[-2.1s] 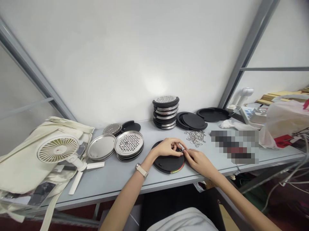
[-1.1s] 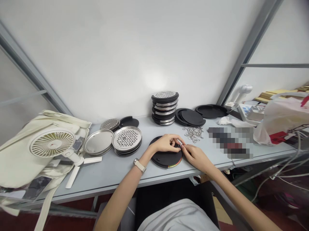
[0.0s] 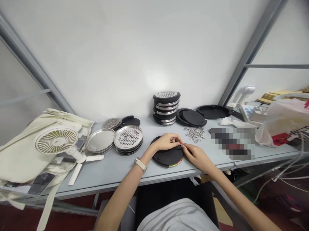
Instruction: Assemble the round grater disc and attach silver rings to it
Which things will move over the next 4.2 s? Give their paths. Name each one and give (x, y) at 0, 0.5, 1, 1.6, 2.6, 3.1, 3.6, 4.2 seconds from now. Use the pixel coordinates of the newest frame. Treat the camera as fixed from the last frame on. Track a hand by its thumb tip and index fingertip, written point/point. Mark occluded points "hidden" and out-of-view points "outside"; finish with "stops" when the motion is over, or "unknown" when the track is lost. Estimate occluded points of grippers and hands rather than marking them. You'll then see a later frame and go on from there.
left hand: (181, 144)/(182, 144) (181, 143)/(181, 142) (183, 150)/(184, 142) (183, 150)/(185, 142) (184, 150)/(185, 142) (183, 151)/(185, 141) (182, 145)/(181, 144) (180, 143)/(181, 144)

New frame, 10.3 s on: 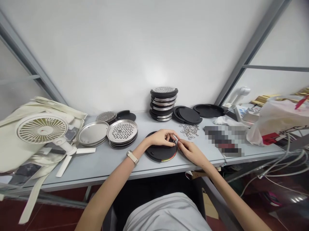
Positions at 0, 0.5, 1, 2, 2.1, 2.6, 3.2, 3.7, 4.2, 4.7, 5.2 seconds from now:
left hand: (175, 145)/(179, 140) (174, 145)/(179, 140) (174, 145)/(180, 139) (177, 139)/(176, 140) (177, 139)/(175, 140) (178, 145)/(174, 141) (176, 145)/(176, 141) (177, 145)/(176, 142) (176, 145)/(175, 141) (176, 146)/(175, 142) (176, 141)/(175, 140)

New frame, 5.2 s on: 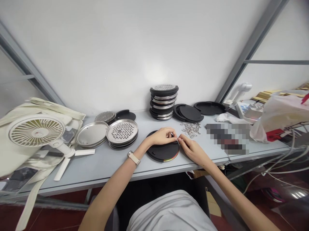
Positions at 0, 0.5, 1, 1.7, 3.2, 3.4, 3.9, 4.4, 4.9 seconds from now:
left hand: (178, 140)/(176, 140) (178, 142)/(179, 136) (179, 145)/(181, 139) (179, 145)/(182, 138) (179, 145)/(183, 142) (179, 145)/(182, 140) stops

